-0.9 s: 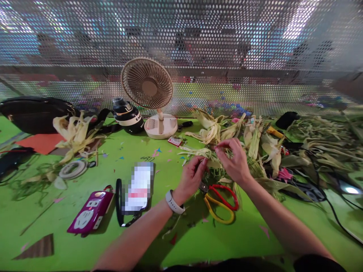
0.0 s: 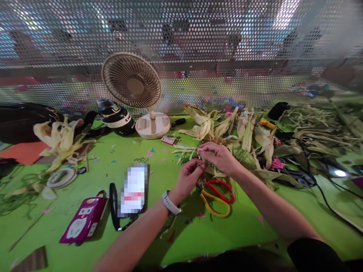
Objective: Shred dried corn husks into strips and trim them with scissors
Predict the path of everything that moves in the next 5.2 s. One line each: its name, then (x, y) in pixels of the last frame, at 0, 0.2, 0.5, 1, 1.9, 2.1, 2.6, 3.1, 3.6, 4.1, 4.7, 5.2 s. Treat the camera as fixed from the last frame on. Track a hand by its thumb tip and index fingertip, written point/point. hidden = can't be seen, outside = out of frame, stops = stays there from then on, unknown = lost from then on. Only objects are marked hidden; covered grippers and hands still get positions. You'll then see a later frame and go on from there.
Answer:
pale corn husk strip: (200, 157) (199, 154) (199, 153) (199, 151) (198, 149) (192, 148) (193, 150) (207, 155) (207, 152) (204, 150) (207, 159) (203, 158)
left hand: (207, 165)/(206, 167) (203, 161)/(202, 164) (201, 157)/(199, 158) (197, 156)/(196, 153) (195, 153)/(193, 154) (189, 150)/(188, 149) (189, 149)/(191, 146) (204, 159)/(205, 162) (207, 164)/(205, 167) (202, 159)/(200, 160) (205, 165)/(205, 164) (209, 172)/(210, 173)
right hand: (200, 152)/(198, 156) (202, 152)/(200, 156) (201, 153)/(200, 155) (201, 155)/(201, 156) (201, 154)/(202, 155) (195, 170)/(200, 167) (204, 171)/(204, 174) (214, 145)/(212, 147) (210, 142)/(210, 144) (208, 142)/(208, 143) (212, 150)/(214, 151) (202, 149)/(203, 151)

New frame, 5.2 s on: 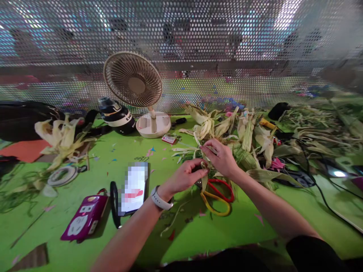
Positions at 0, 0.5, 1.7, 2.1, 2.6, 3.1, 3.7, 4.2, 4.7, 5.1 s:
pale corn husk strip: (203, 157) (203, 158) (201, 164) (199, 168) (197, 168) (201, 160) (202, 159) (201, 144) (203, 152) (204, 153)
left hand: (210, 170)/(211, 172) (204, 166)/(202, 166) (209, 174)/(203, 174) (208, 176)/(204, 175) (207, 176)/(203, 177) (201, 164)/(203, 158) (203, 163)/(201, 163) (197, 154)/(196, 151) (200, 159)/(200, 155) (202, 166)/(197, 169)
right hand: (202, 148)/(203, 150) (216, 155)/(208, 148) (204, 165)/(203, 169) (201, 168)/(202, 171) (197, 169)/(199, 170) (202, 158)/(205, 160) (200, 158)/(203, 159) (214, 139)/(216, 152) (210, 140)/(209, 157) (209, 140)/(212, 147)

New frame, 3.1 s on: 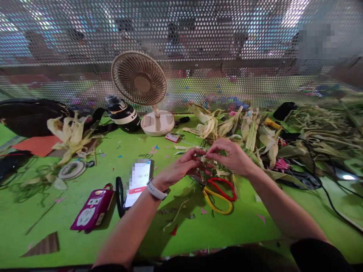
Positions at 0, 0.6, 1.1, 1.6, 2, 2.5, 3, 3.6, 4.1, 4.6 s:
pale corn husk strip: (204, 158) (205, 157) (204, 142) (206, 150) (208, 151) (201, 151) (200, 150) stops
left hand: (203, 162)/(206, 156) (206, 161)/(204, 161) (200, 152)/(199, 149) (203, 157)/(203, 153) (204, 164)/(200, 167) (196, 147)/(206, 154) (200, 151)/(200, 153) (195, 147)/(198, 153) (188, 144)/(190, 146) (191, 146)/(197, 149)
right hand: (205, 156)/(208, 158) (203, 156)/(206, 157) (217, 138)/(219, 150) (214, 139)/(212, 156) (212, 139)/(215, 146) (207, 147)/(207, 152) (203, 152)/(202, 152) (202, 155)/(203, 152) (205, 152)/(204, 149) (204, 151)/(205, 157)

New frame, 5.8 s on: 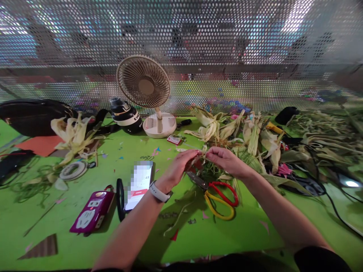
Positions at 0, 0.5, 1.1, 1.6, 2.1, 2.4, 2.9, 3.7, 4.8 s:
pale corn husk strip: (204, 152) (203, 152) (208, 147) (200, 146) (203, 152) (201, 152) (202, 153) (198, 158) (198, 151)
left hand: (200, 152)/(203, 155) (204, 156)/(201, 163) (214, 166)/(212, 170) (209, 161)/(205, 166) (205, 156)/(200, 162) (198, 152)/(198, 156) (204, 155)/(199, 161) (199, 151)/(197, 154) (209, 162)/(204, 164)
right hand: (206, 154)/(209, 161) (204, 157)/(207, 158) (208, 150)/(209, 153) (205, 154)/(209, 165) (207, 151)/(208, 151) (205, 157)/(206, 161) (206, 156)/(206, 160) (199, 168)/(201, 173) (203, 151)/(207, 162)

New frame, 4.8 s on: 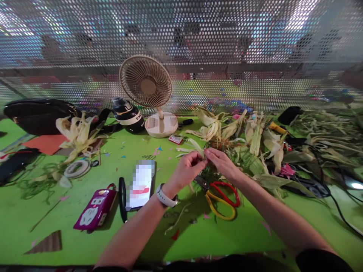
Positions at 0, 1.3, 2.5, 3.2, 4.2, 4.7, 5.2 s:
pale corn husk strip: (200, 151) (209, 152) (206, 152) (205, 151) (206, 152) (207, 152) (205, 144)
left hand: (211, 161)/(206, 164) (210, 159)/(206, 166) (207, 159)/(210, 159) (207, 155)/(203, 161) (208, 157)/(207, 160) (207, 158)/(205, 162) (211, 163)/(210, 164)
right hand: (204, 151)/(208, 162) (214, 149)/(212, 149) (211, 148)/(209, 150) (209, 149)/(210, 155) (209, 149)/(208, 152) (209, 149)/(206, 153) (208, 152)/(210, 153)

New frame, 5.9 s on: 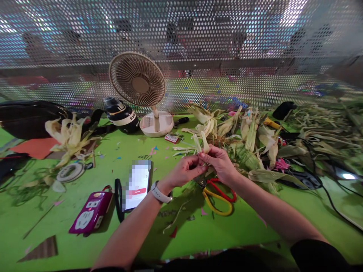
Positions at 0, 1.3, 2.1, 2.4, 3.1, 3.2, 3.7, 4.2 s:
pale corn husk strip: (202, 147) (191, 159) (195, 158) (199, 155) (199, 150) (199, 150) (203, 148) (200, 147)
left hand: (209, 168)/(203, 171) (193, 147)/(195, 156) (196, 150)/(197, 151) (203, 152)/(203, 157) (193, 147)/(196, 151) (195, 148)/(196, 152) (203, 154)/(200, 163) (202, 152)/(201, 158)
right hand: (200, 155)/(202, 159) (196, 156)/(197, 160) (201, 160)/(199, 163) (208, 145)/(207, 149) (209, 144)/(207, 146) (208, 145)/(207, 148) (202, 148)/(203, 150) (206, 144)/(204, 146)

